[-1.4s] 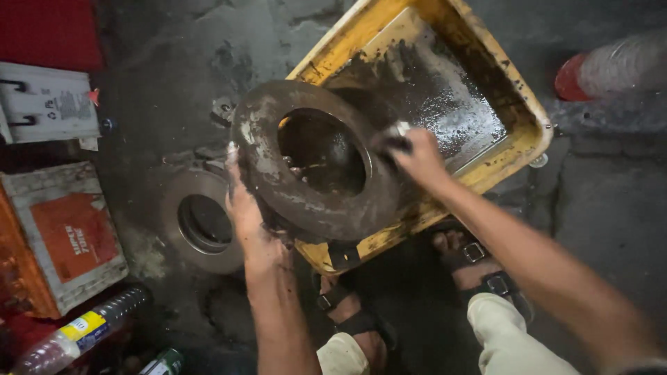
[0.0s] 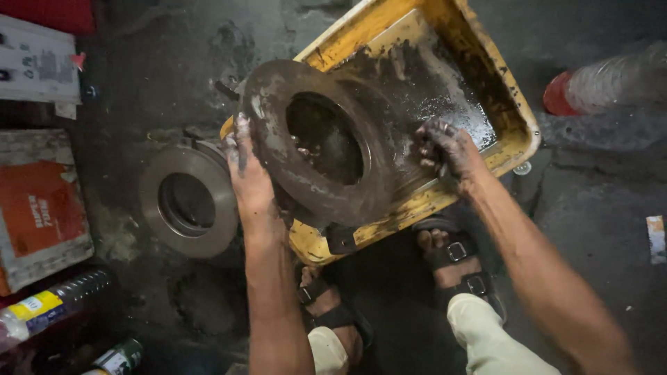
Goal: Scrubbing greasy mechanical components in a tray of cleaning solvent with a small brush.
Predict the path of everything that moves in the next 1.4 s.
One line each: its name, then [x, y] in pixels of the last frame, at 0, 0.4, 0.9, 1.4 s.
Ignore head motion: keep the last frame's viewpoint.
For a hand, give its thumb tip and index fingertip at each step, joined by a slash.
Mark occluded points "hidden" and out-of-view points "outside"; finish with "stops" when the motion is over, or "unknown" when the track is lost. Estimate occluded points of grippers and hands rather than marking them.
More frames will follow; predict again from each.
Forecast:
small scrubbing brush: [438, 151] [431, 139] [449, 127] [453, 115]
left hand: [263, 139]/[243, 117] [240, 135]/[233, 122] [278, 141]/[254, 116] [281, 157]/[272, 127]
right hand: [428, 130]/[421, 130] [429, 124]/[423, 130] [445, 107]/[450, 122] [447, 107]/[448, 113]

